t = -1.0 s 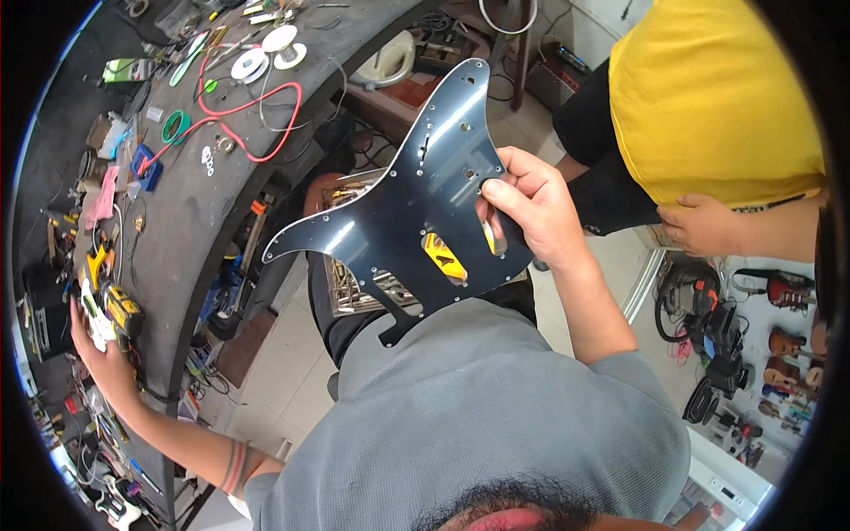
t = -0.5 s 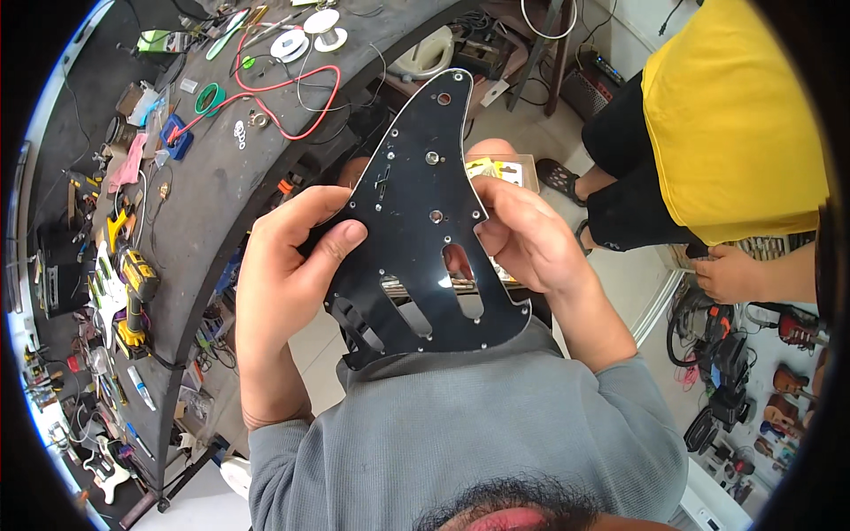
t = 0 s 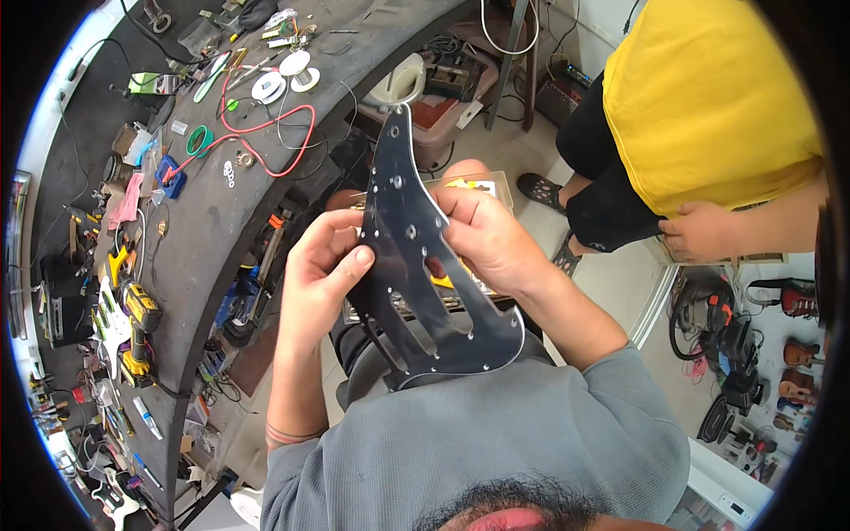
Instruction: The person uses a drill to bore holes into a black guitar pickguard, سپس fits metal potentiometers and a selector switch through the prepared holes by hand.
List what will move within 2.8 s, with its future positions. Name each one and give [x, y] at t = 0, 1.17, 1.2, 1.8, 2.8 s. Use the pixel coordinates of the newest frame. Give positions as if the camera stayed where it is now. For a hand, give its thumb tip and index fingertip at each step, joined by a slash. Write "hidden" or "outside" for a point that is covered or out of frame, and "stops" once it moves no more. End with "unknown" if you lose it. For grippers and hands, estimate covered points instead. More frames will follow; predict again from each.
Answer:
black guitar pickguard: [405, 265] [329, 244] [327, 246] [339, 249] [355, 267]
left hand: [378, 247]/[374, 217] [345, 285]/[381, 228] [347, 283]/[385, 228] [383, 240]/[448, 245] [408, 259]/[444, 288]
right hand: [420, 228]/[406, 226] [398, 238]/[382, 217] [400, 243]/[382, 223] [427, 168]/[435, 120] [438, 205]/[445, 124]

